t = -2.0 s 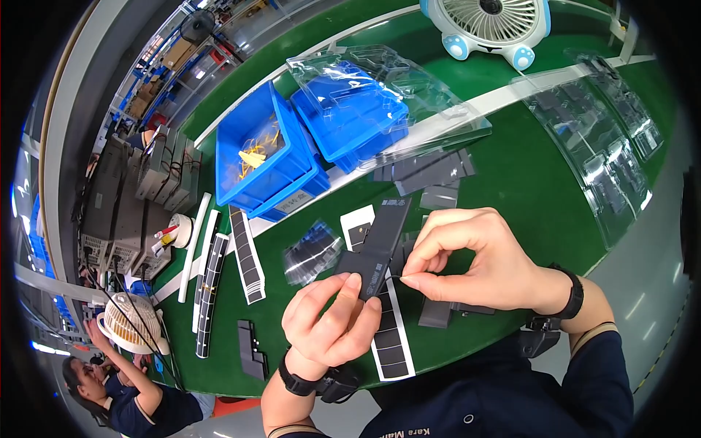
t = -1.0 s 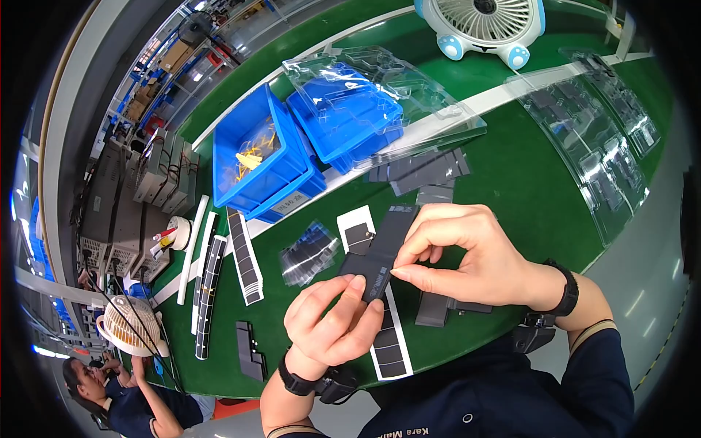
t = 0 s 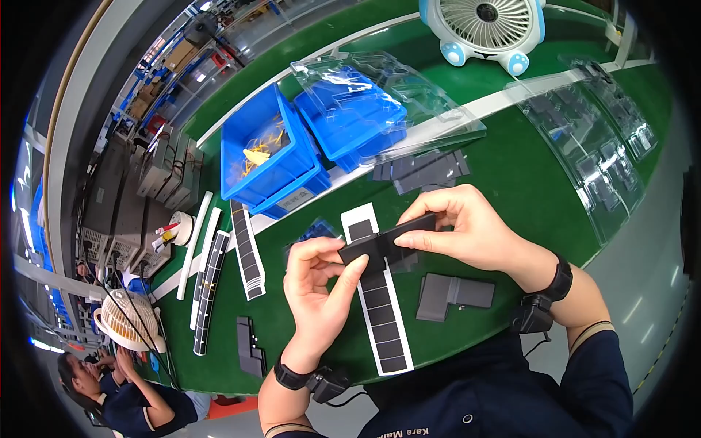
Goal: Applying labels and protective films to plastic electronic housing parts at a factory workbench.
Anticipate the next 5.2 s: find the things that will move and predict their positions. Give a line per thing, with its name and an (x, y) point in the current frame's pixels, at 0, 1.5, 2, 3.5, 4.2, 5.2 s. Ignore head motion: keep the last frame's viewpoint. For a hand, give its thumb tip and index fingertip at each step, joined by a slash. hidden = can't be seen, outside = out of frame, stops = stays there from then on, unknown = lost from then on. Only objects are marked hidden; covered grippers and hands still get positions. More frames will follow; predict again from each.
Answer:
black L-shaped part: (386, 243) (393, 268) (395, 286) (290, 334) stops
white strip of black labels: (377, 296) (377, 296) (377, 296) (366, 295) (416, 299) (413, 311)
small black label: hidden hidden hidden hidden (379, 260) (386, 276)
left hand: (362, 263)/(341, 244) (389, 281)/(358, 243) (380, 285)/(351, 252) (364, 287)/(335, 236) (368, 247)/(369, 249) (379, 255)/(379, 267)
right hand: (405, 245)/(400, 230) (405, 267)/(386, 248) (406, 268)/(378, 256) (420, 211)/(415, 211) (399, 253)/(398, 231) (401, 271)/(402, 258)

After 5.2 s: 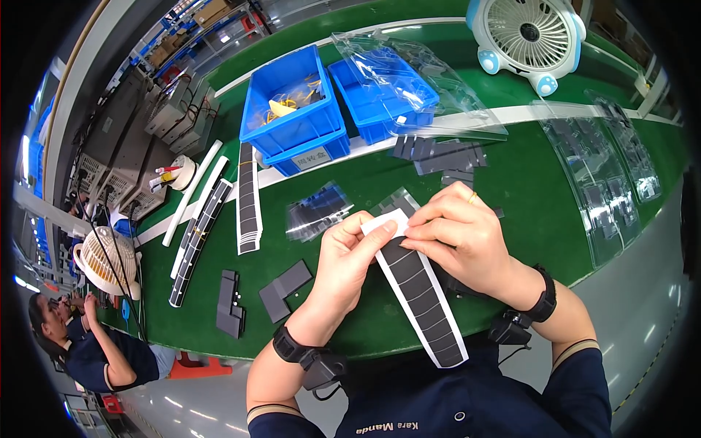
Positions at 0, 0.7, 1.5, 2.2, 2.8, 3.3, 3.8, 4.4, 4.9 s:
black L-shaped part: (457, 287) (457, 287) (457, 287) (457, 287) (457, 287) (421, 224) (439, 231) (437, 235) (440, 238)
white strip of black labels: (416, 287) (418, 289) (416, 291) (403, 282) (367, 234) stops
small black label: (394, 247) (396, 244) (394, 244) (463, 114) (454, 172) (444, 222) (427, 249) (425, 253) (428, 256)
left hand: (391, 225)/(388, 238) (389, 224)/(387, 237) (388, 219)/(383, 233) (368, 210)/(364, 219) (431, 301)/(433, 253) (386, 236)/(384, 225) (392, 250)/(396, 248) (394, 257)/(397, 254) (402, 268)/(404, 268)
right hand: (409, 246)/(414, 231) (409, 244)/(414, 213) (413, 242)/(408, 191) (450, 206)/(461, 125) (458, 172)/(452, 168) (457, 223)/(455, 223) (442, 251)/(451, 252) (443, 254)/(450, 254) (441, 260)/(451, 260)

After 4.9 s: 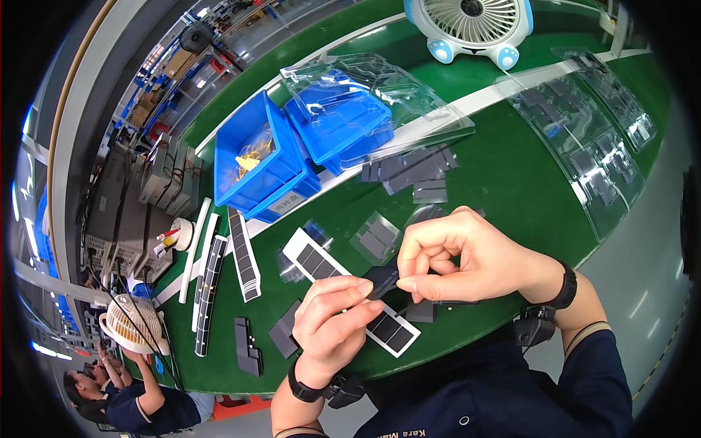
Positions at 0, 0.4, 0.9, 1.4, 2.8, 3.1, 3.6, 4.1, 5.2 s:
black L-shaped part: (383, 278) (384, 281) (383, 282) (384, 281) (372, 256) (376, 258) (379, 260) (372, 259) (383, 255)
left hand: (379, 296)/(375, 300) (370, 295)/(345, 315) (370, 296)/(348, 317) (376, 301)/(370, 310) (357, 293)/(366, 296) (358, 294)/(374, 299) (364, 296)/(382, 299) (345, 275)/(325, 252) (360, 271)/(344, 243)
right hand: (407, 288)/(418, 285) (412, 293)/(421, 286) (410, 294)/(419, 287) (410, 293)/(419, 288) (401, 261)/(403, 244) (405, 274)/(402, 266) (403, 270)/(403, 266) (399, 249)/(412, 222) (393, 251)/(420, 280)

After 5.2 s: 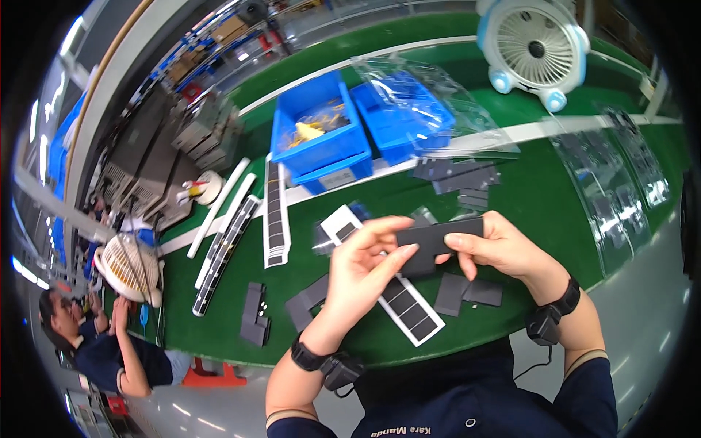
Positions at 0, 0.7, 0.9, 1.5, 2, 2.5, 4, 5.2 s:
black L-shaped part: (435, 241) (253, 311) stops
black L-shaped part: (466, 292) (466, 292) (466, 292) (466, 292) (466, 292) (470, 276) (445, 239) (444, 240)
left hand: (412, 250)/(404, 221) (236, 322)/(224, 315) (310, 302)/(304, 286) (403, 240)/(410, 252) (449, 307)/(444, 258) (445, 275)/(444, 262) (427, 257)/(416, 260) (429, 264)/(432, 261)
right hand: (449, 237)/(463, 271) (441, 242)/(428, 232) (425, 239)/(410, 232) (436, 242)/(427, 223) (453, 230)/(442, 213) (481, 221)/(468, 208) (455, 258)/(457, 254) (457, 261)/(458, 254)

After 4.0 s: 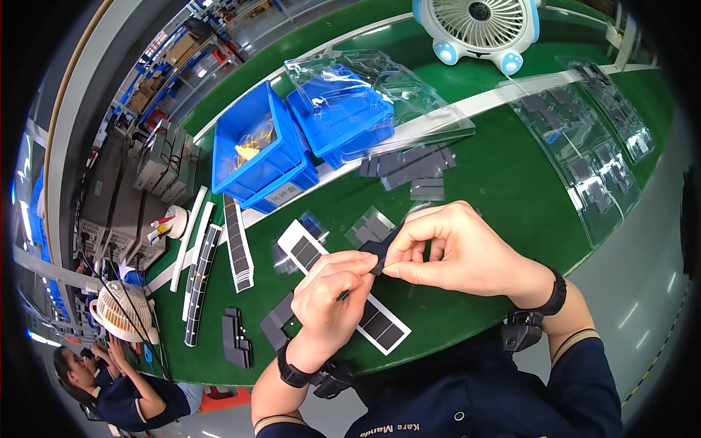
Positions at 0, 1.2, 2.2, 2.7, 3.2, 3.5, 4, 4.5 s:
black L-shaped part: (380, 252) (379, 253) (372, 235) (373, 237) (378, 245) (376, 253) stops
left hand: (373, 268)/(354, 278) (376, 275)/(372, 276) (357, 270)/(360, 272) (361, 275)/(362, 275) (352, 256)/(335, 234) (360, 260)/(360, 238) (361, 263)/(336, 246) (369, 263)/(363, 236)
right hand: (395, 271)/(399, 265) (398, 273)/(399, 265) (394, 251)/(395, 244) (391, 249)/(393, 245) (393, 228)/(396, 215) (390, 240)/(388, 238) stops

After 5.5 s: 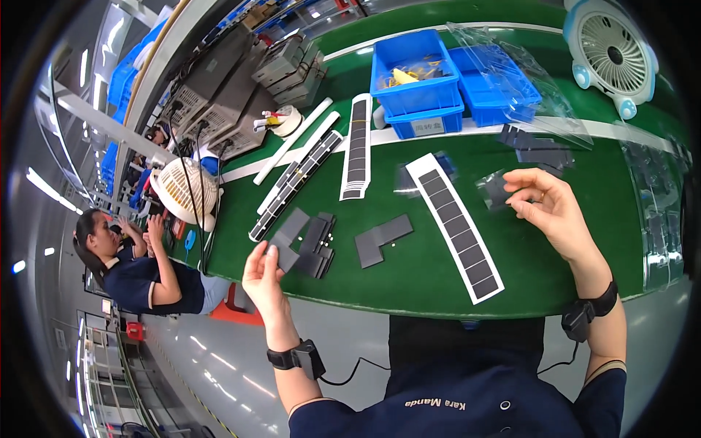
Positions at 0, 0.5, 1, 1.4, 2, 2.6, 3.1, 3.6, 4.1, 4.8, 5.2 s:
black L-shaped part: (381, 239) (381, 239) (381, 239) (381, 239) (396, 252) (316, 247) (325, 244) (317, 246) (321, 242) (362, 256) (392, 242)
black L-shaped part: (287, 238) (307, 248) (307, 248) (307, 248) (307, 248) hidden hidden hidden hidden hidden hidden
stack of black L-shaped parts: (318, 247) (318, 247) (318, 247) (318, 247) (318, 247) (318, 247) (318, 247) (315, 253) (319, 251) (357, 263) (387, 248)
left hand: (272, 248)/(265, 241) (416, 231)/(412, 223) (436, 221)/(439, 227) (365, 270)/(353, 231) (375, 259)/(369, 245) (297, 264)/(287, 255) (322, 264)/(301, 249) (327, 265)/(304, 248) (333, 263)/(301, 227) (359, 287)/(328, 229) (350, 283)/(367, 266)
right hand: (514, 205)/(505, 178) (465, 216)/(447, 195) (454, 234)/(449, 219) (454, 239)/(446, 228) (463, 228)/(463, 224) (454, 232)/(445, 189) (348, 265)/(369, 203) (333, 248)/(356, 194) (330, 245)/(354, 197) (379, 279)/(358, 192) (395, 235)/(406, 195)

